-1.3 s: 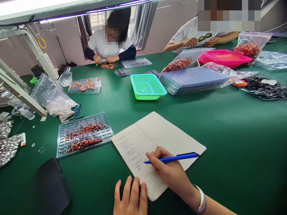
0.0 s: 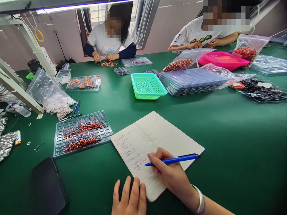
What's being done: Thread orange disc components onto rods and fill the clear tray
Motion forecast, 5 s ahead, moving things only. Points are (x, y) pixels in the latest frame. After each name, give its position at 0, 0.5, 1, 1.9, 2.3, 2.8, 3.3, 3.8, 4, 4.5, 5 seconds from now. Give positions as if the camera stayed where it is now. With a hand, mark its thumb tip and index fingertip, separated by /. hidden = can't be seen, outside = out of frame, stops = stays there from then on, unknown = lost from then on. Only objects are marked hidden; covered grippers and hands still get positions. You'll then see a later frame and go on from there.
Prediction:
blue ballpoint pen: (173, 160) (163, 173) (164, 173) (163, 174) (164, 176) (163, 175) (165, 161) (162, 166) (159, 164) stops
right hand: (148, 153)/(159, 166) (138, 165)/(151, 178) (138, 165)/(151, 178) (138, 166)/(151, 177) (139, 166)/(153, 178) (139, 166)/(152, 178) (141, 161)/(148, 165) (138, 160)/(149, 170) (135, 158)/(147, 168) stops

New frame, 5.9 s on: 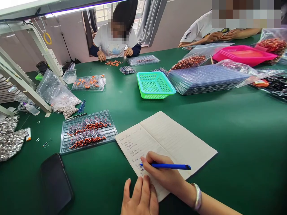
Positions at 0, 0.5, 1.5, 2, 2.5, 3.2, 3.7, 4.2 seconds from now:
blue ballpoint pen: (165, 166) (165, 165) hidden hidden hidden (170, 173) stops

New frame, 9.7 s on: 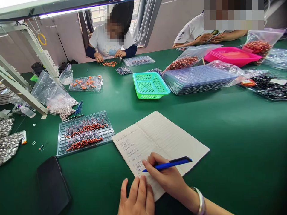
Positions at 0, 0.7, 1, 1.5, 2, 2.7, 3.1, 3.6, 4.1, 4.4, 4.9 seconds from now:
right hand: (143, 161)/(153, 171) (143, 160)/(153, 171) (143, 160)/(153, 171) (143, 160)/(153, 171) (141, 161)/(148, 167) (140, 163)/(149, 170) (140, 163)/(150, 174) (141, 162)/(154, 174) (143, 161)/(156, 173) (141, 162)/(154, 175) (140, 162)/(155, 175)

